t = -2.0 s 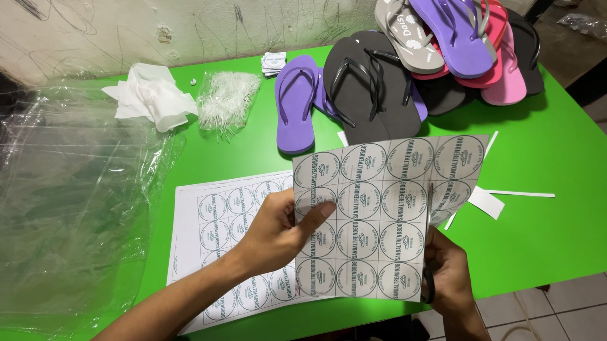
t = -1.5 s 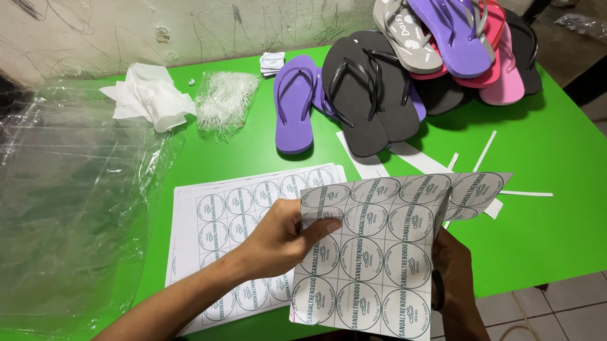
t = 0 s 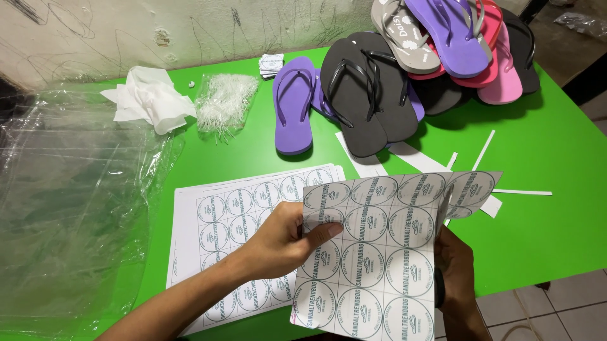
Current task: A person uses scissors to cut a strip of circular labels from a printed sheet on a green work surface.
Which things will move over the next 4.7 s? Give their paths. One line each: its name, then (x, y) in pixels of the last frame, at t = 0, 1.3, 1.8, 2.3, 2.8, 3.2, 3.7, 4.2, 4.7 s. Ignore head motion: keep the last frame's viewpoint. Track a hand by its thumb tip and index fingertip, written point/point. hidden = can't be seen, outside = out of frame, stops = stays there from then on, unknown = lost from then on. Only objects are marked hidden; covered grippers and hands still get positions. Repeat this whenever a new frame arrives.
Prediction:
black-handled scissors: (439, 254) (441, 243) (441, 241) (441, 241) (440, 240) (438, 241) (449, 229) (459, 227) (409, 252)
printed sheet of circular labels: (368, 256) (370, 259) (370, 259) (371, 259) (370, 258) (370, 259) (354, 216) (370, 193) (309, 134)
strip of circular labels: (470, 194) (471, 193) (470, 188) (468, 185) (465, 180) hidden hidden hidden (414, 238)
left hand: (342, 229)/(331, 242) (344, 236)/(343, 245) (344, 235)/(339, 247) (345, 236)/(340, 245) (344, 236)/(349, 238) (343, 234)/(351, 236) (328, 204)/(304, 227) (332, 217)/(339, 188) (290, 175)/(268, 151)
right hand: (401, 257)/(406, 234) (401, 263)/(411, 225) (403, 262)/(411, 233) (404, 257)/(415, 240) (405, 253)/(419, 246) (408, 251)/(415, 241) (424, 253)/(424, 228) (419, 238)/(435, 221) (402, 286)/(386, 257)

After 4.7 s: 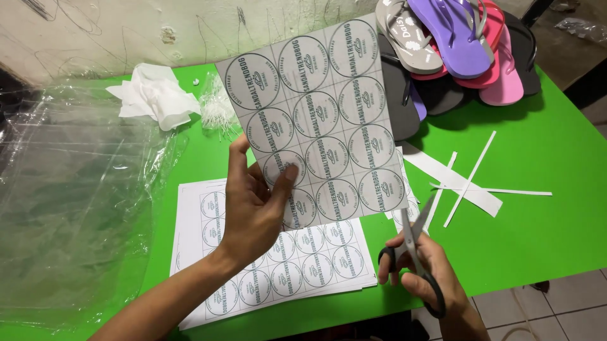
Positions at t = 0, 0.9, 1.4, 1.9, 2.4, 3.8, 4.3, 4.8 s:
black-handled scissors: (411, 246) (378, 251) stops
printed sheet of circular labels: (315, 128) (340, 147) stops
left hand: (296, 168)/(274, 144) (311, 185)/(300, 171) stops
right hand: (405, 279)/(388, 251) (365, 282)/(366, 252) (365, 282)/(367, 253) (365, 282)/(367, 253) (365, 282)/(366, 253) (366, 281)/(371, 256) (365, 280)/(379, 262) (366, 280)/(385, 265)

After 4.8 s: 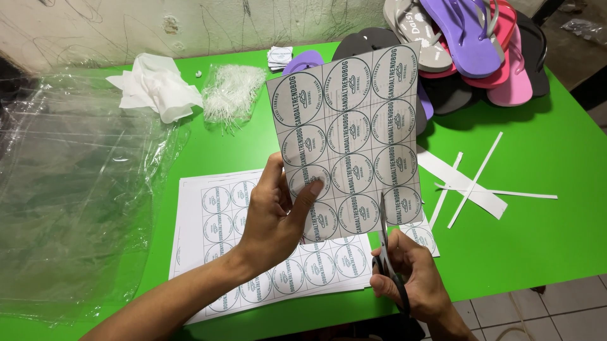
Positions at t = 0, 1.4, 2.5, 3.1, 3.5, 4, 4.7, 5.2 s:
printed sheet of circular labels: (349, 147) (348, 145) (347, 146) (358, 157) (369, 173) stops
left hand: (319, 183)/(309, 170) (318, 183)/(309, 175) (317, 184)/(308, 175) (332, 204)/(321, 168) (341, 216)/(331, 182) stops
right hand: (370, 280)/(389, 266) (369, 278)/(390, 267) (368, 275)/(389, 266) (369, 285)/(391, 267) (372, 281)/(383, 282) (369, 279)/(393, 283) (372, 277)/(404, 271) (375, 274)/(406, 267)

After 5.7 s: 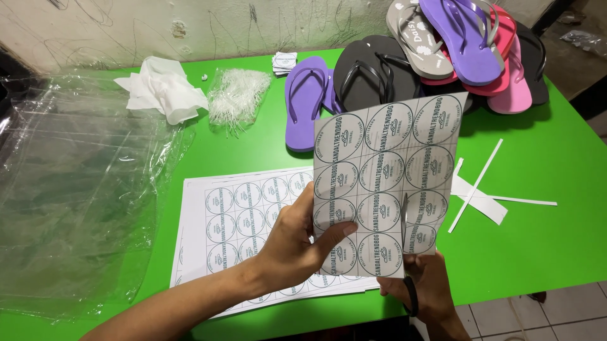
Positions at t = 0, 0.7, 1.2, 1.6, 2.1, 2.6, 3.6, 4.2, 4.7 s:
black-handled scissors: (406, 265) (406, 265) (406, 266) (406, 266) (404, 266) (389, 269) (407, 251) stops
printed sheet of circular labels: (379, 191) (379, 192) (377, 192) (377, 192) (374, 192) (343, 184) (366, 216) (367, 231) (369, 230)
strip of circular labels: (430, 180) (427, 181) (426, 181) (426, 181) (422, 180) (403, 160) (439, 182) (445, 188) (442, 186)
left hand: (352, 228)/(348, 186) (353, 228)/(349, 185) (353, 229)/(348, 188) (353, 228)/(348, 186) (353, 228)/(351, 186) (317, 187)/(323, 175) (347, 214)/(347, 227) (351, 225)/(356, 228) (354, 225)/(342, 243)
right hand: (373, 281)/(384, 288) (375, 278)/(381, 272) (378, 275)/(381, 275) (378, 276)/(378, 267) (377, 274)/(381, 257) (368, 298)/(361, 244) (381, 277)/(376, 222) (381, 270)/(379, 226) (379, 278)/(387, 242)

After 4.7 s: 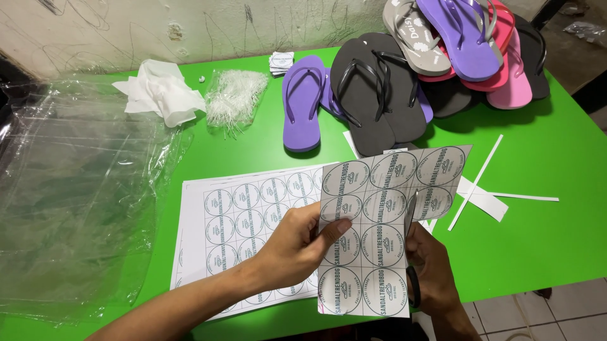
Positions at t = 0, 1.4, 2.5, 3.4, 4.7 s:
printed sheet of circular labels: (365, 230) (366, 231) (355, 227) (356, 242) (357, 240)
strip of circular labels: (438, 185) (435, 184) (423, 184) (432, 186) (428, 186)
left hand: (350, 225)/(339, 243) (350, 226)/(351, 235) (340, 208)/(328, 231) (343, 219)/(329, 242) (343, 218)/(328, 242)
right hand: (378, 277)/(385, 241) (378, 274)/(394, 254) (382, 270)/(402, 261) (370, 267)/(378, 239) (370, 270)/(391, 254)

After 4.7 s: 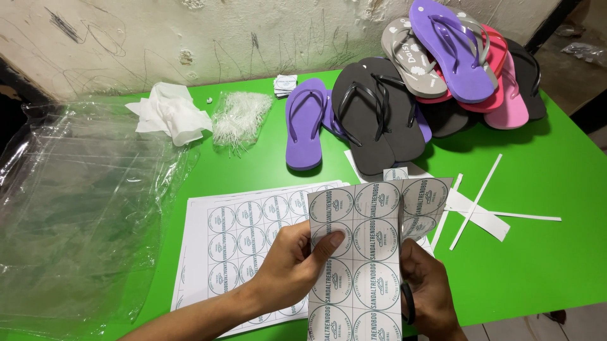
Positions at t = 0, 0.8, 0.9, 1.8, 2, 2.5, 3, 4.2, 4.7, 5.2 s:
printed sheet of circular labels: (355, 260) (361, 271) (362, 271) (359, 269) (360, 270) (362, 281) stops
strip of circular labels: (423, 207) (437, 213) (436, 212) (429, 212) (429, 212) (434, 221) (432, 219) (429, 208) (433, 217) (430, 210)
left hand: (341, 237)/(327, 261) (349, 247)/(340, 269) (349, 248)/(354, 260) (347, 246)/(357, 257) (352, 252)/(349, 265) (351, 250)/(328, 276) (350, 250)/(333, 273) (350, 250)/(344, 271) (353, 254)/(360, 266) (354, 255)/(342, 275)
right hand: (369, 290)/(390, 273) (373, 279)/(381, 247) (371, 285)/(380, 244) (372, 285)/(383, 257) (372, 285)/(385, 262) (376, 284)/(382, 250) (376, 288)/(381, 251) (378, 285)/(390, 267) (382, 285)/(391, 265) (383, 285)/(397, 268)

